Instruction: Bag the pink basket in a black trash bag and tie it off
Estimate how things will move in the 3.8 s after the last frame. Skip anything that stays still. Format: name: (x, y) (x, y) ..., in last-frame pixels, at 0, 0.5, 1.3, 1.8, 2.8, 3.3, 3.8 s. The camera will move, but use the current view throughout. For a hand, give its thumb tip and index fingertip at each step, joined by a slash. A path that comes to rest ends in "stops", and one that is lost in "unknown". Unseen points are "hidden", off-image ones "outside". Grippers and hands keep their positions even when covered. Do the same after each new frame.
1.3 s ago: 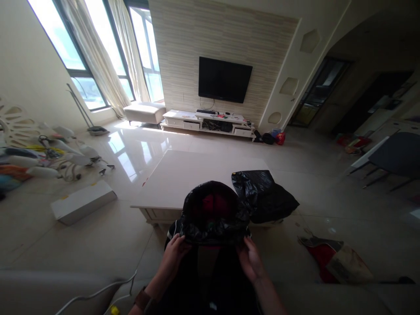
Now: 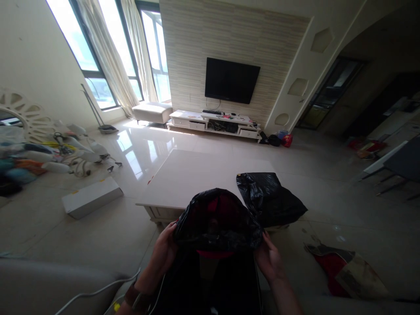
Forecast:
black trash bag with red drawstrings: (217, 224) (220, 230) (219, 236) (217, 236) (217, 259) (223, 272) (219, 279)
left hand: (180, 226)/(181, 221) (181, 227)/(182, 227) (177, 238)/(172, 241) (167, 241)/(159, 242) (155, 273)/(144, 279) (171, 298)/(155, 311) outside
right hand: (261, 233)/(261, 228) (264, 234)/(265, 231) (267, 241)/(268, 239) (272, 249)/(274, 245) (293, 279)/(292, 279) (307, 308)/(305, 302) outside

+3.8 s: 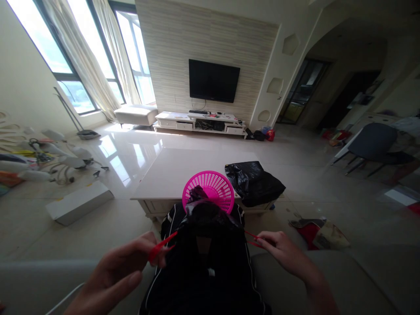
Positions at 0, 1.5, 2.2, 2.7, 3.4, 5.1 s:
black trash bag with red drawstrings: (207, 214) (208, 211) (213, 212) (208, 213) (212, 221) (199, 222)
left hand: (147, 264)/(157, 258) (165, 245)/(167, 220) (175, 249)/(182, 231) (173, 242)/(178, 244) (177, 251)/(183, 253) unknown
right hand: (256, 238)/(259, 251) (261, 247)/(258, 219) (275, 269)/(267, 219) (267, 265)/(266, 214) (269, 257)/(264, 215) (263, 267)/(259, 278)

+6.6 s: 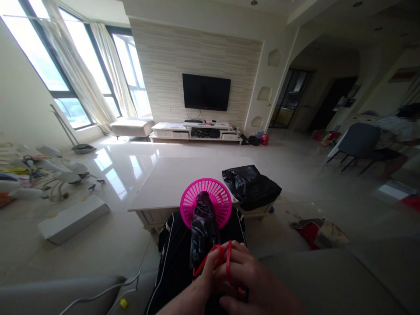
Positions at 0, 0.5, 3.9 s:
black trash bag with red drawstrings: (204, 226) (198, 220) (158, 189)
pink plastic basket: (206, 201) (206, 201) (210, 180)
left hand: outside/(220, 249) (197, 301)/(200, 250) (144, 218)/(126, 224)
right hand: (222, 307)/(212, 292) (229, 240)/(231, 241) (221, 190)/(224, 195)

